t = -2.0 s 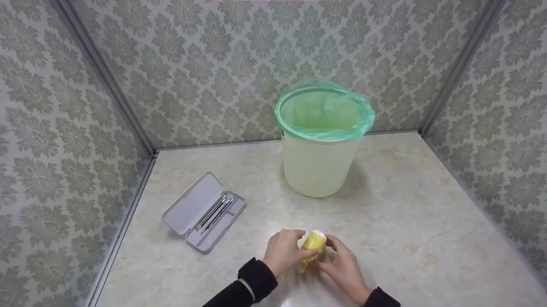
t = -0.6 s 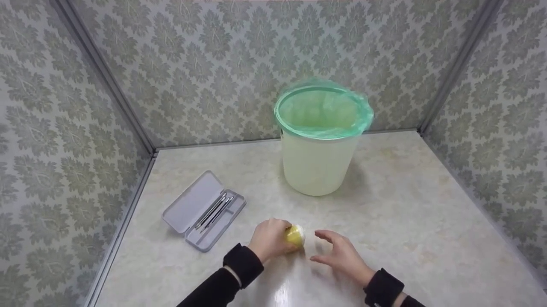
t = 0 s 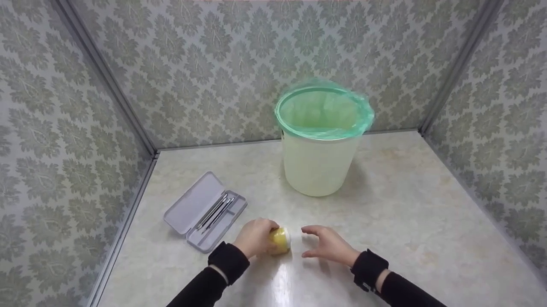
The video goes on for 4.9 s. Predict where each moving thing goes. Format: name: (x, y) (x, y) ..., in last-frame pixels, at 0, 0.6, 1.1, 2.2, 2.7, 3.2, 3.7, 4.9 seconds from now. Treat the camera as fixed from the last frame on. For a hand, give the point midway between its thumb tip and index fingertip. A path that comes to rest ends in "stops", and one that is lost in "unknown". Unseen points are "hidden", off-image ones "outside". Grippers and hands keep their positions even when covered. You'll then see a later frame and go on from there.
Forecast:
right hand: (297, 240) (281, 243) (280, 242) (280, 241) (281, 242) (281, 242) (281, 243) (287, 242)

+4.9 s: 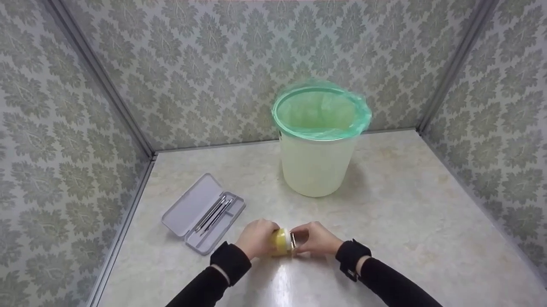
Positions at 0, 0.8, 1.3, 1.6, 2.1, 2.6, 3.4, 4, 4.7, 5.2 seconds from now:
clear yellow shavings drawer: (292, 243) (298, 243) (311, 238) (325, 226) (350, 196) (369, 151) (364, 105) (354, 109) (342, 112) (339, 123)
right hand: (286, 243) (299, 241) (312, 235) (328, 224) (353, 196) (371, 153) (367, 105) (355, 109) (341, 101) (335, 104)

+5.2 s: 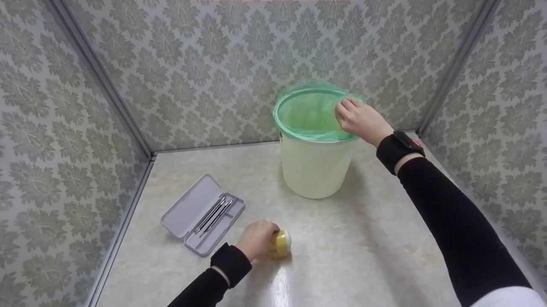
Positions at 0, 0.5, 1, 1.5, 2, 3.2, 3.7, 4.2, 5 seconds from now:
clear yellow shavings drawer: (340, 125) (342, 121) (344, 117) (346, 114) (354, 112) (355, 152) (340, 202) (323, 232) (301, 244)
right hand: (337, 106) (338, 106) (339, 107) (347, 106) (354, 112) (357, 154) (341, 203) (324, 229) (302, 242)

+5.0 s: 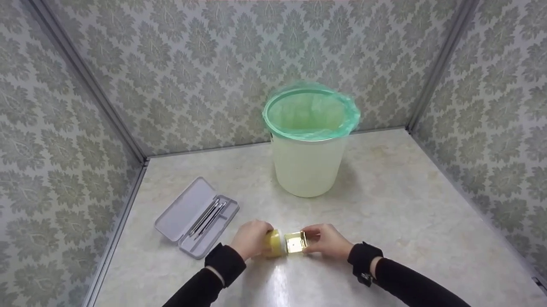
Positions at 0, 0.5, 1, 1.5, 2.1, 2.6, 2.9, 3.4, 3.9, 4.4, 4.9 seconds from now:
yellow and white pencil sharpener: (273, 243) (273, 243) (274, 243) (274, 243) (274, 242) (274, 242) (274, 242) (274, 242) (274, 242) (275, 242) (292, 227)
left hand: (266, 240) (266, 240) (266, 239) (266, 239) (266, 239) (265, 239) (266, 240) (267, 240) (272, 241) (273, 240) (269, 227)
right hand: (296, 240) (291, 241) (284, 242) (280, 243) (277, 243) (273, 245) (274, 245) (275, 239) (270, 239) (272, 240) (294, 225)

